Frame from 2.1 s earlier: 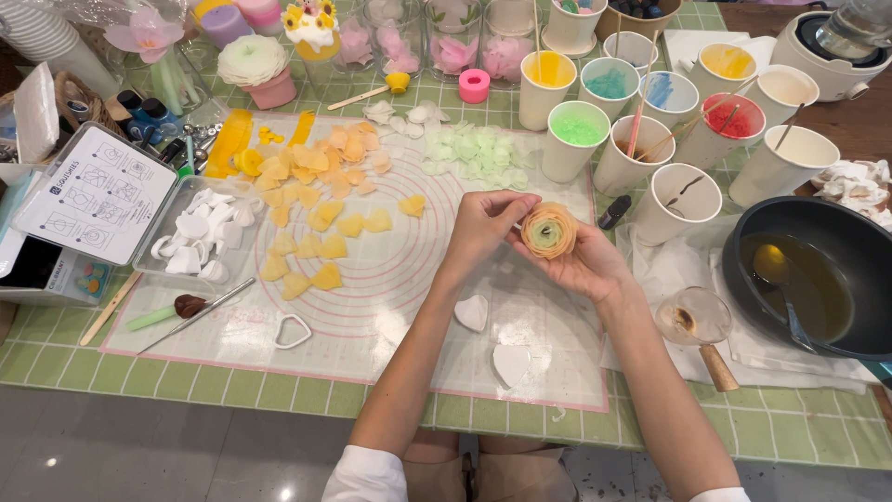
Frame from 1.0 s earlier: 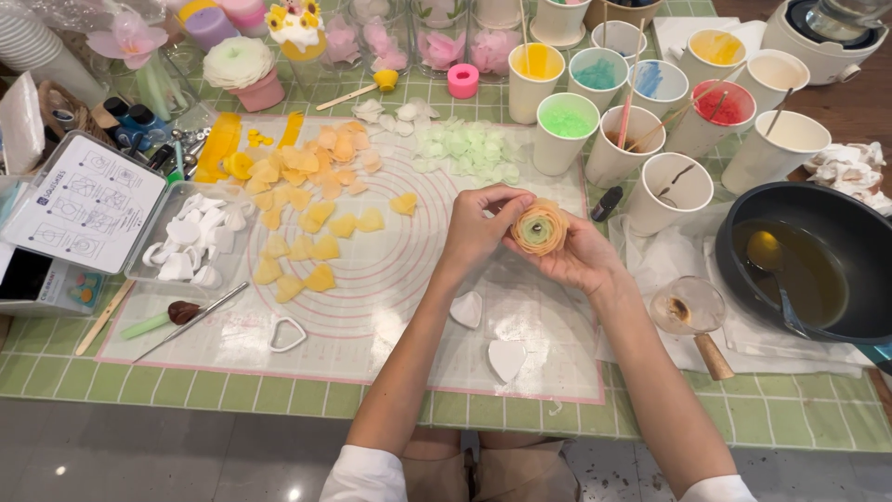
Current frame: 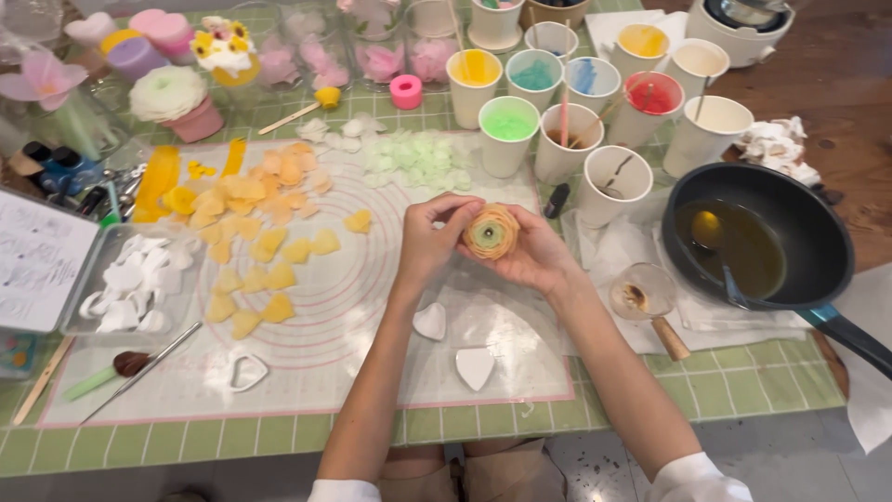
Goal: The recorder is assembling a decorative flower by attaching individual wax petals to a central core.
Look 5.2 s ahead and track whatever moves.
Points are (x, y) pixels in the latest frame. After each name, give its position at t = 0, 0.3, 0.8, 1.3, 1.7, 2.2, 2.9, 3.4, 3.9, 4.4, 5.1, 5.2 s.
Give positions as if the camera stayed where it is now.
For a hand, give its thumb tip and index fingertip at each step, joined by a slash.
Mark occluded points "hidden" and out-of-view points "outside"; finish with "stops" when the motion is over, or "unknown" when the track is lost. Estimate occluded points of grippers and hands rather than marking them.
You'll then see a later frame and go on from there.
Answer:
small peach wax petal: hidden hidden hidden hidden hidden hidden hidden hidden (224, 209) (236, 150) hidden hidden
left hand: (475, 206)/(482, 203) (472, 204)/(480, 198) (481, 207)/(490, 195) (473, 209)/(484, 202) (349, 157)/(355, 145) (216, 205)/(212, 202) (217, 216)/(216, 212) (234, 240)/(218, 223) (233, 235)/(223, 208) (247, 165)/(245, 159) (743, 214)/(747, 212) (741, 215)/(742, 222)

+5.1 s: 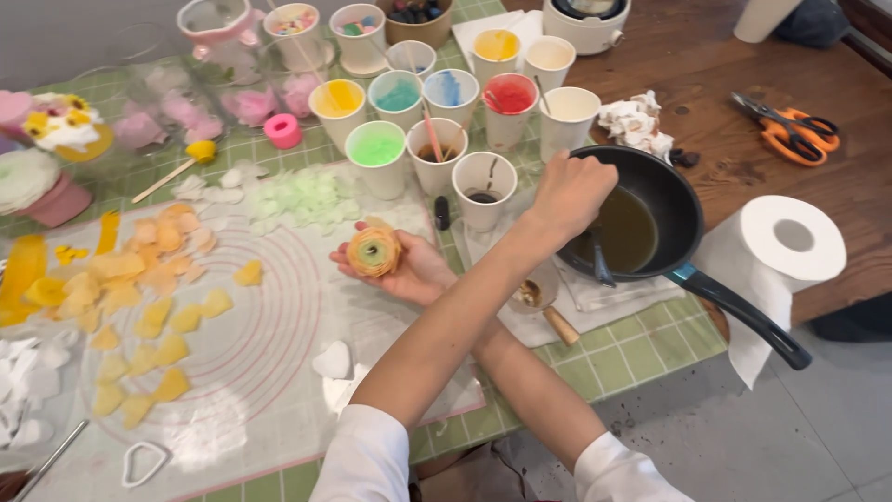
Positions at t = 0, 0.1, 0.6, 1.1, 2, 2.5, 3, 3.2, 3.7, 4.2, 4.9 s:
peach wax flower with green center: (374, 251) (375, 250) (377, 245) (408, 251) (399, 244) (404, 243) (403, 245) stops
small peach wax petal: hidden hidden hidden (502, 153) (373, 219) (393, 223) (390, 228) stops
left hand: (591, 193)/(594, 191) (594, 194)/(596, 200) (581, 206)/(586, 209) (497, 155)/(500, 146) (363, 200)/(370, 203) (371, 227)/(381, 220) (379, 228)/(386, 221) (381, 230)/(388, 223) (382, 231)/(391, 223) (383, 234)/(391, 226) (378, 227)/(388, 218)
right hand: (387, 227)/(358, 224) (389, 227)/(360, 222) (391, 223)/(361, 220) (410, 216)/(372, 224) (408, 213)/(380, 219) stops

